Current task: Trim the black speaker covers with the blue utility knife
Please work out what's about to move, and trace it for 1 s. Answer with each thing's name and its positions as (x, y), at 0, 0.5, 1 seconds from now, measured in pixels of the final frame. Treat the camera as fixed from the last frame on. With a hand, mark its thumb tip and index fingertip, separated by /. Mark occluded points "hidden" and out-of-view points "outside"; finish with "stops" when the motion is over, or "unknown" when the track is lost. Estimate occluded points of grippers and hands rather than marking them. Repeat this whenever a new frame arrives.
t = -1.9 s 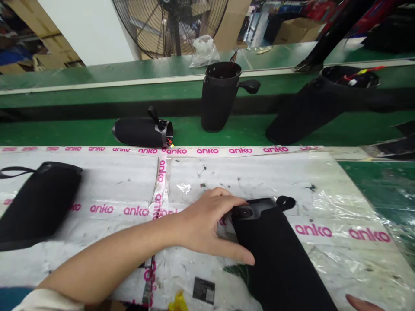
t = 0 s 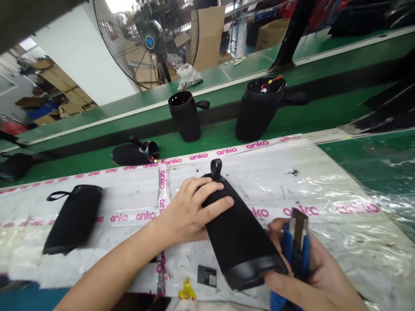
black fabric-covered speaker with strap: (239, 232) (225, 249) (246, 241)
left hand: (220, 218)/(229, 203) (196, 256)/(229, 225) (241, 250)/(257, 224)

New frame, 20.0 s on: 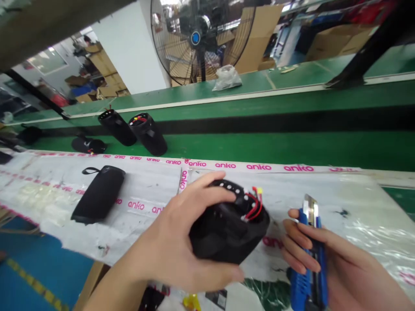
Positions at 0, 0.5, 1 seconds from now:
black fabric-covered speaker with strap: (228, 225) (244, 261) (236, 263)
left hand: (242, 279)/(239, 200) (232, 291)/(272, 252) (221, 292)/(251, 230)

